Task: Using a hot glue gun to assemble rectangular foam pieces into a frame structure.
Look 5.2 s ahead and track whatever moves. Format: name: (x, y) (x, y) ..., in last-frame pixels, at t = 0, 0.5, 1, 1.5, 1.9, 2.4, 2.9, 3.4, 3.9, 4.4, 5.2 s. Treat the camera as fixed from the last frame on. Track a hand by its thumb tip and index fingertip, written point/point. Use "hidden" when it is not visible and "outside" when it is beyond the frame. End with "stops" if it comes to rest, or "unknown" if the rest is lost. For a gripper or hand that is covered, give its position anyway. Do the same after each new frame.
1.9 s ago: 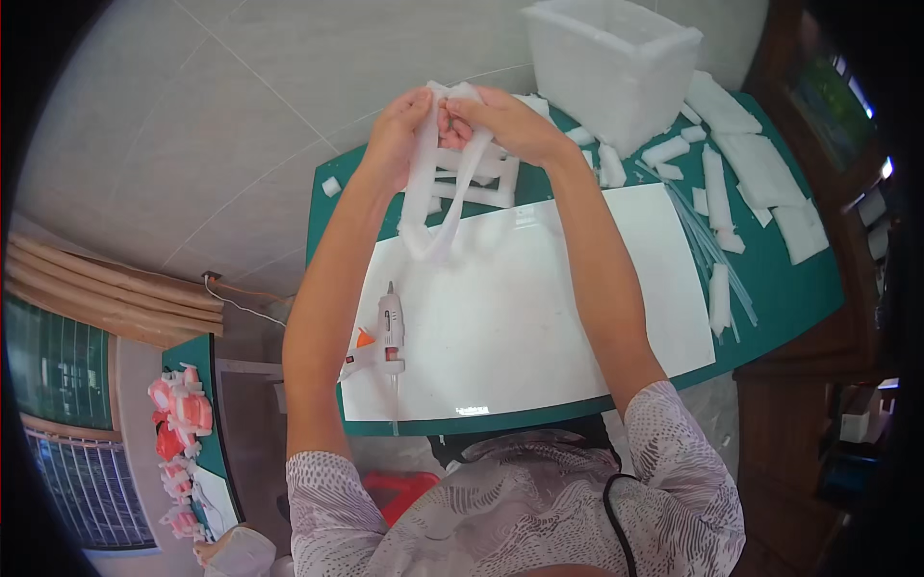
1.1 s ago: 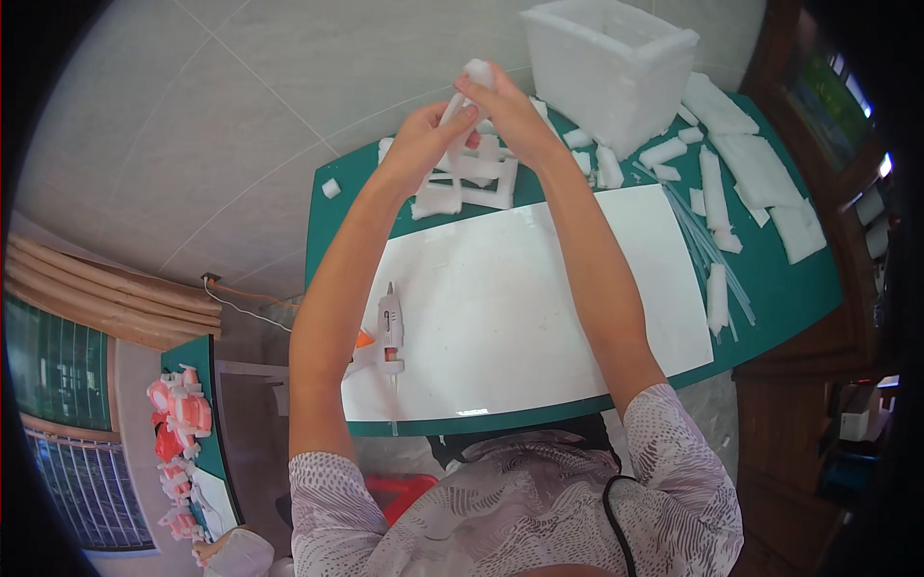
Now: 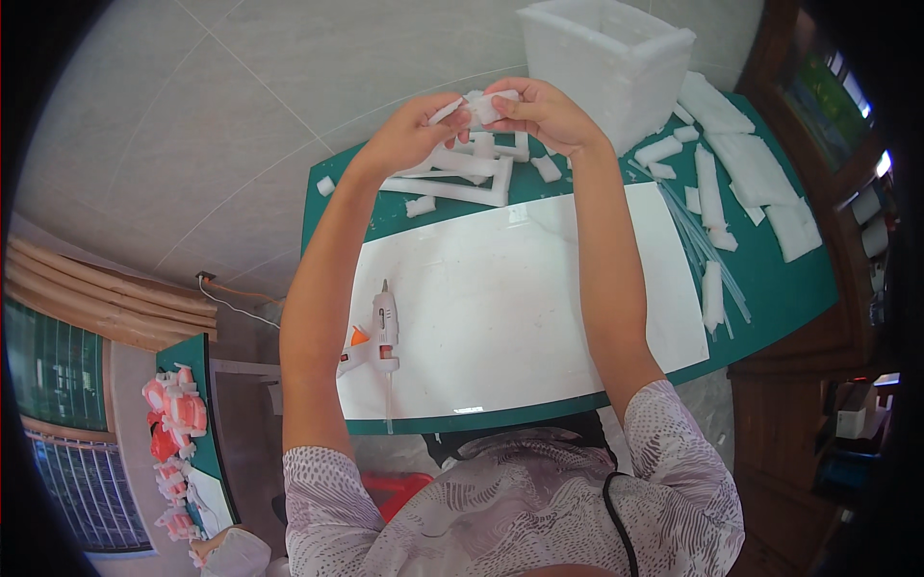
white foam frame: (465, 110) (469, 104) (421, 150) (396, 106) (448, 86) (466, 104) (444, 73) (435, 73) (450, 51) (459, 43) (474, 41)
left hand: (468, 117)/(468, 129) (483, 108)/(482, 122) (459, 151)/(456, 160) (351, 60)/(373, 55) (416, 63)/(415, 65) (466, 102)/(459, 94) (468, 106)/(466, 113) (459, 83)/(475, 91) (472, 54)/(494, 65) (480, 44)/(497, 54) (497, 44)/(515, 56)
right hand: (490, 99)/(480, 99) (518, 84)/(501, 81) (613, 68)/(580, 55) (496, 116)/(501, 85) (459, 104)/(459, 102) (484, 93)/(473, 95) (507, 112)/(523, 104) (470, 115)/(479, 102) (497, 89)/(501, 83) (512, 86)/(508, 71) (517, 70)/(510, 62)

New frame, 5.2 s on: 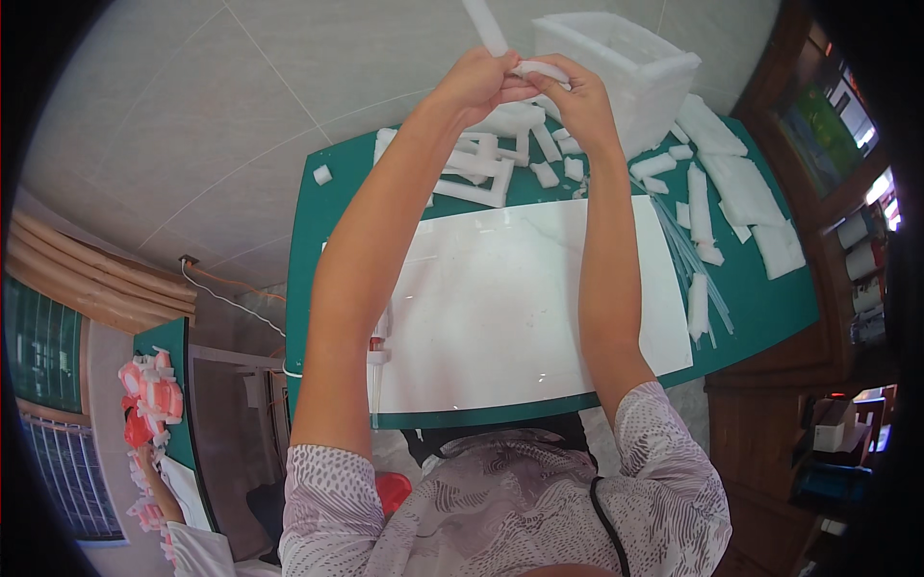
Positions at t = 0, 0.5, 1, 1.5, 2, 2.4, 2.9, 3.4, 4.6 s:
white foam frame: (495, 43) (507, 68) (552, 123) (542, 122) (532, 121) (532, 121) (532, 121) hidden hidden
small white foam frame: (513, 118) (504, 117) (497, 116) (492, 116) (463, 87) (454, 97) (455, 98) (490, 83) (495, 113)
left hand: (514, 49)/(528, 63) (536, 93)/(518, 102) (522, 106)/(517, 92) (484, 115)/(485, 102) (446, 77)/(446, 66) (435, 93)/(438, 82) (439, 92)/(442, 80) (465, 60)/(476, 48) (523, 93)/(519, 78)
right hand: (530, 76)/(524, 68) (571, 104)/(572, 79) (568, 120)/(552, 89) (545, 148)/(544, 144) (555, 125)/(553, 116) (537, 114)/(523, 91) (555, 117)/(545, 112) (518, 77)/(524, 40) (529, 101)/(517, 80)

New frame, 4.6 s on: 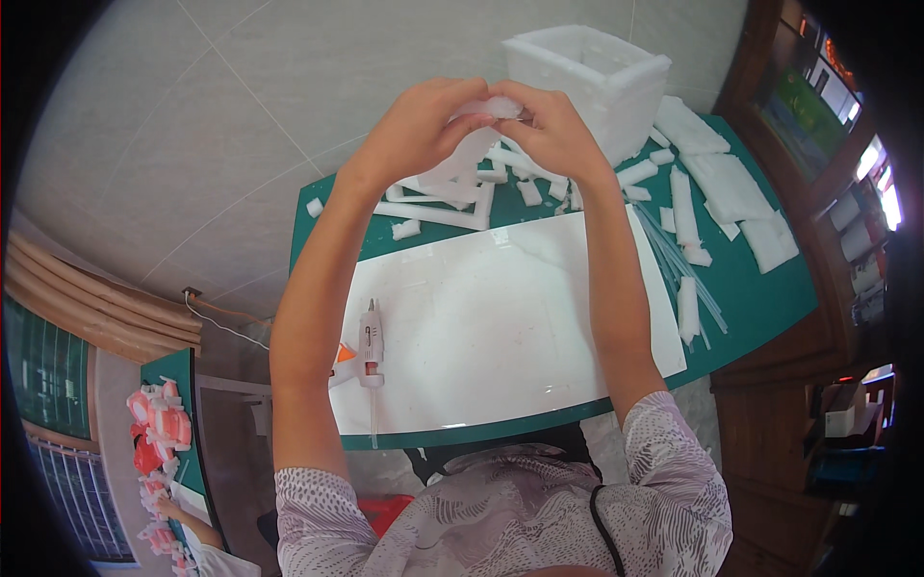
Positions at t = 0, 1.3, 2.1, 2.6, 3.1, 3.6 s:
small white foam frame: (465, 141) (476, 140) (479, 126) (447, 89) (374, 89) (427, 103)
left hand: (491, 119)/(487, 105) (395, 50)/(380, 60) (466, 145)/(453, 101) (445, 101)/(433, 97) (405, 86)/(403, 85) (426, 85)/(434, 77)
right hand: (499, 125)/(488, 105) (553, 79)/(556, 57) (574, 59)/(577, 57) (577, 60)/(570, 63) (577, 73)/(582, 63) (478, 142)/(478, 92)

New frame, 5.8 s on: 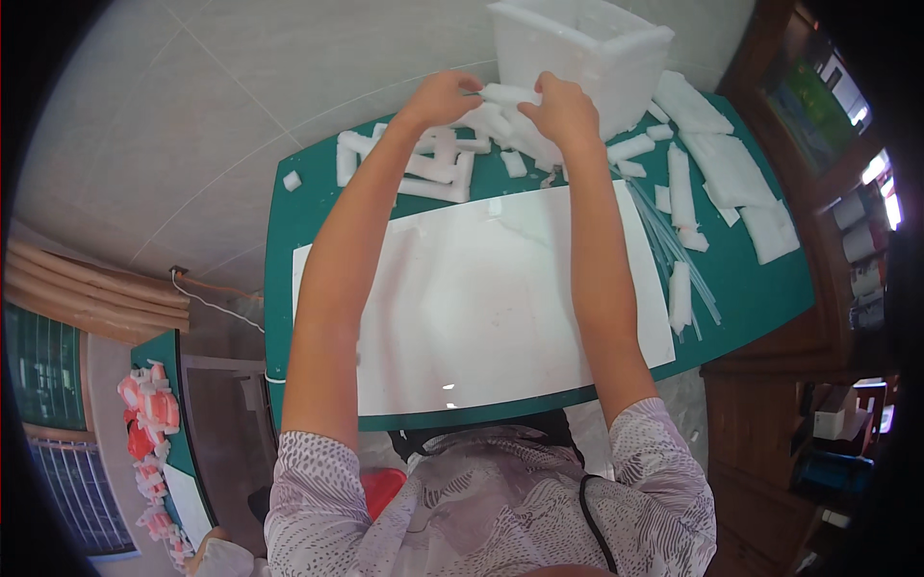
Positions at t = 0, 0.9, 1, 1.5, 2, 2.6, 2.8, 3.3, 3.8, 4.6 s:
large white foam frame: (419, 176) (380, 179) (380, 175) (375, 109) (471, 59) (446, 81) (453, 85) (633, 170) (611, 178) (428, 158)
left hand: (475, 102)/(474, 90) (382, 116)/(381, 93) (370, 101)/(368, 75) (316, 38)/(318, 17) (268, 86)/(241, 76) (418, 93)/(427, 50) (414, 97)/(433, 58) (470, 88)/(500, 62) (510, 139)/(531, 105) (467, 94)/(467, 85)
right hand: (525, 107)/(542, 93) (447, 138)/(443, 106) (438, 132)/(435, 100) (416, 115)/(434, 63) (457, 76)/(469, 62) (446, 95)/(439, 71) (457, 97)/(445, 76) (642, 27)/(627, 0) (671, 15)/outside (470, 53)/(466, 29)

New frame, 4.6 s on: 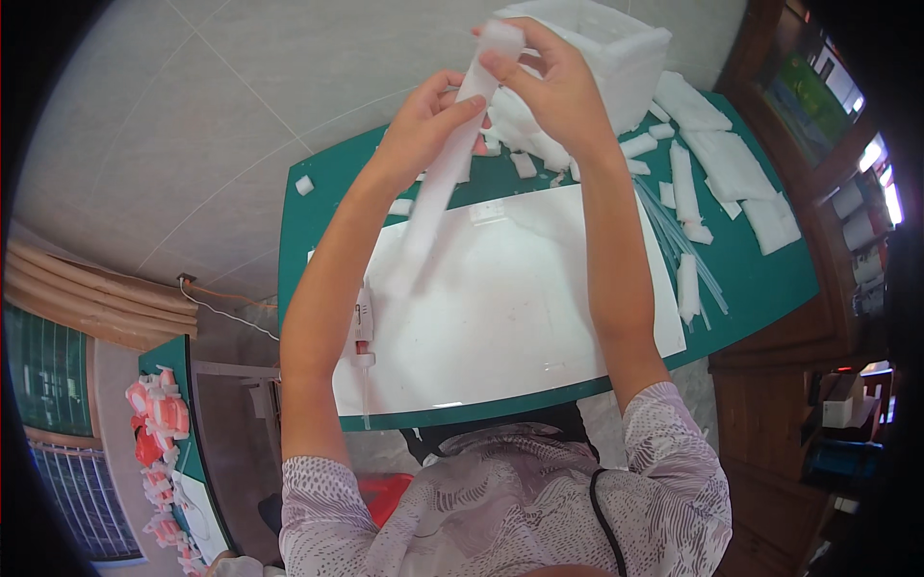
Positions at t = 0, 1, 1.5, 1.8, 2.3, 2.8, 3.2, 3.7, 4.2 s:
large white foam frame: (453, 151) (393, 181) (409, 90) (406, 49) (355, 31) (499, 73) (507, 76) (517, 83) (508, 77)
narrow white foam frame: (413, 152) (413, 152) (413, 152) (413, 152) (413, 152) (413, 152) (413, 152) (413, 156) (389, 171)
left hand: (483, 96)/(481, 87) (412, 114)/(415, 98) (353, 47)/(331, 47) (412, 44)/(390, 41) (418, 40)/(420, 54) (518, 94)/(504, 113) (500, 102)/(499, 109) (460, 147)/(451, 135) (426, 147)/(416, 144)
right hand: (487, 56)/(481, 33) (521, 72)/(518, 51) (491, 100)/(499, 84) (477, 95)/(481, 86) (508, 94)/(499, 82) (530, 100)/(530, 72) (524, 108)/(521, 82) (528, 125)/(533, 95) (531, 123)/(534, 98)

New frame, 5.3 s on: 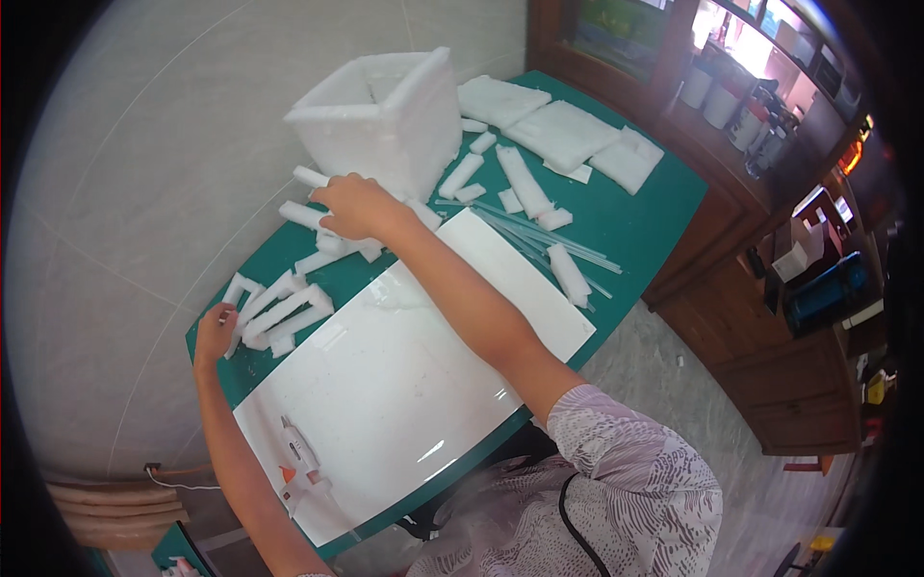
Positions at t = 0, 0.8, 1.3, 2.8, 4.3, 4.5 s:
narrow white foam frame: (240, 300) (240, 291) (234, 254) (223, 261) (211, 265) (235, 255)
thin white foam frame: (274, 300) (274, 300) (268, 296) (298, 342) stops
left hand: (233, 314)/(231, 309) (246, 296)/(250, 295) (221, 259)/(223, 258) (210, 258)/(202, 230) (198, 268)/(203, 257) (207, 251)/(220, 237)
right hand: (326, 226)/(318, 204) (319, 228)/(311, 207) (284, 247)/(256, 210) (301, 193)/(286, 180) (320, 185)/(322, 168) (322, 217)/(321, 196)

